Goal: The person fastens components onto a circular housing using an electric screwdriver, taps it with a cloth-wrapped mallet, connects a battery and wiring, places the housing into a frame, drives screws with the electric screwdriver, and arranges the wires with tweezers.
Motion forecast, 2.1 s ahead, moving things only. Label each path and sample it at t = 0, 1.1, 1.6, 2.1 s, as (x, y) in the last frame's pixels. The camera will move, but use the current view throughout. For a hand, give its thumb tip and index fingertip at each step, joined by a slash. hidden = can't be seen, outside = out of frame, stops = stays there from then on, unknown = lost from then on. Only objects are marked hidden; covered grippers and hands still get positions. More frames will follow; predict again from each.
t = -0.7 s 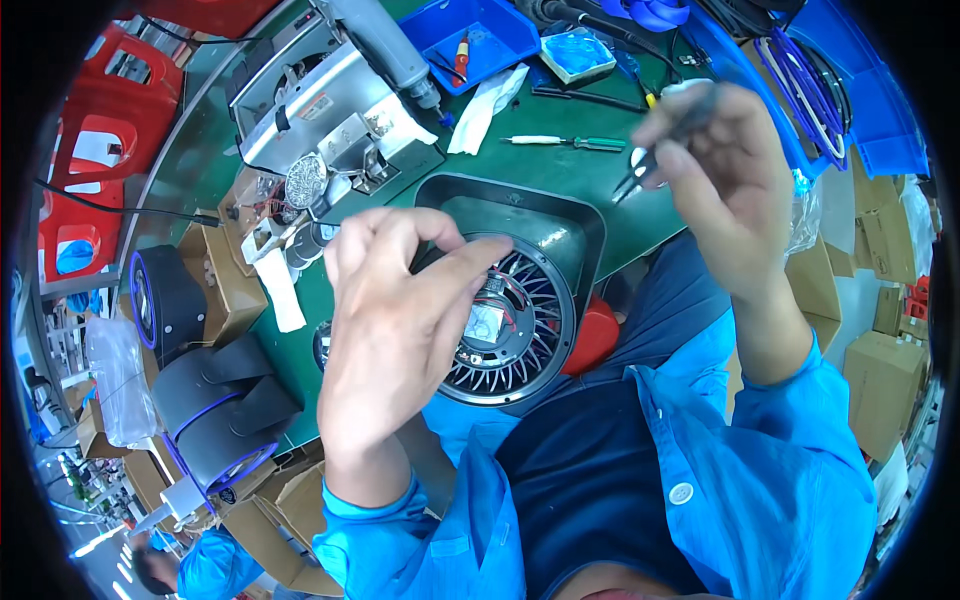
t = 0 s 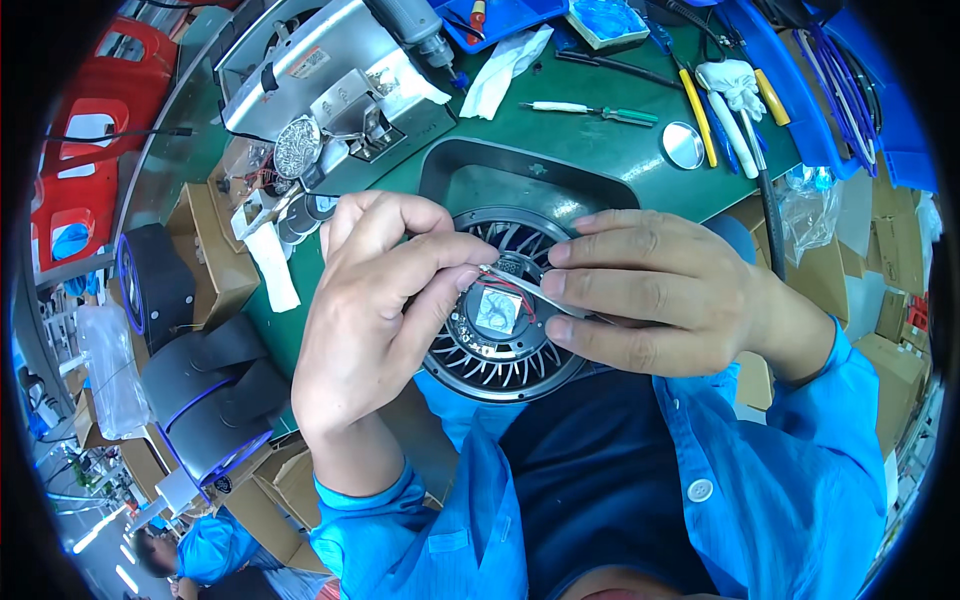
left hand: (460, 277)/(477, 257) (563, 417)/(387, 264) (555, 430)/(385, 259) (553, 433)/(392, 260)
right hand: (590, 327)/(566, 315) (606, 314)/(571, 306) stops

